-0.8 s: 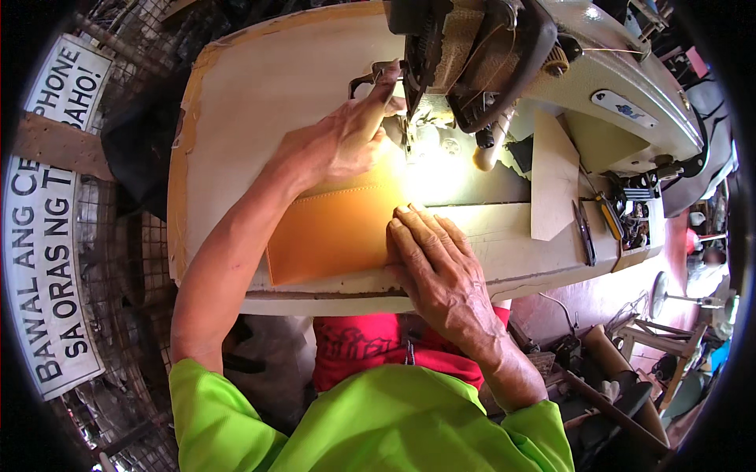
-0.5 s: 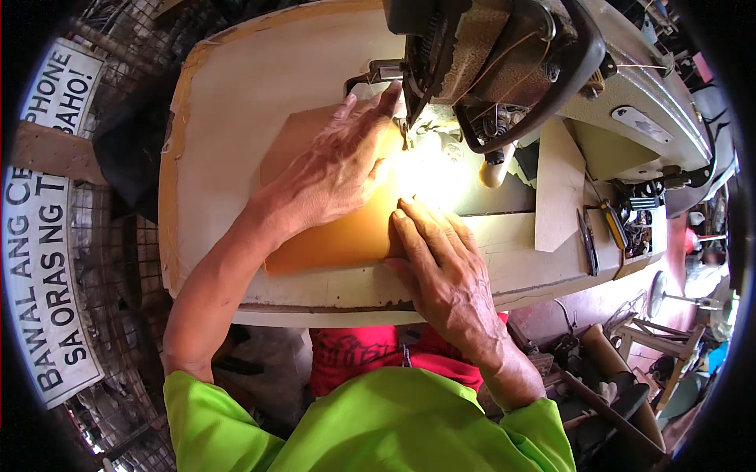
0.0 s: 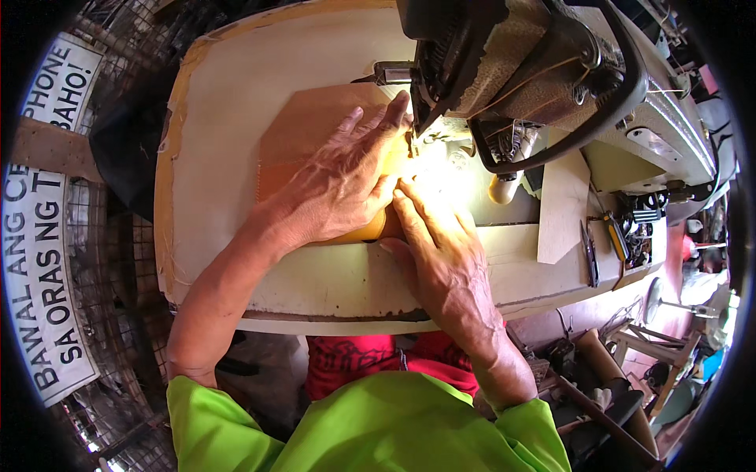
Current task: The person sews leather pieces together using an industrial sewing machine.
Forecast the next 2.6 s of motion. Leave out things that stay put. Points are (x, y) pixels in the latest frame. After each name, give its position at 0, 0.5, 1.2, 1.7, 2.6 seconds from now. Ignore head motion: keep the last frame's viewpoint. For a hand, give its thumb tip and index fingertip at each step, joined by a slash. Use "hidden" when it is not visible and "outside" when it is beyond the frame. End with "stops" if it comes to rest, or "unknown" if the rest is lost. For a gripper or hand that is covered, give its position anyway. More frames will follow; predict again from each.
left hand: (392, 174)/(402, 102) (397, 175)/(404, 129) (394, 176)/(405, 123) (393, 174)/(407, 147) (413, 237)/(409, 161)
right hand: (394, 245)/(404, 194) (413, 262)/(423, 204) (716, 161)/(714, 140) (705, 183)/(710, 174) (691, 208)/(700, 196)

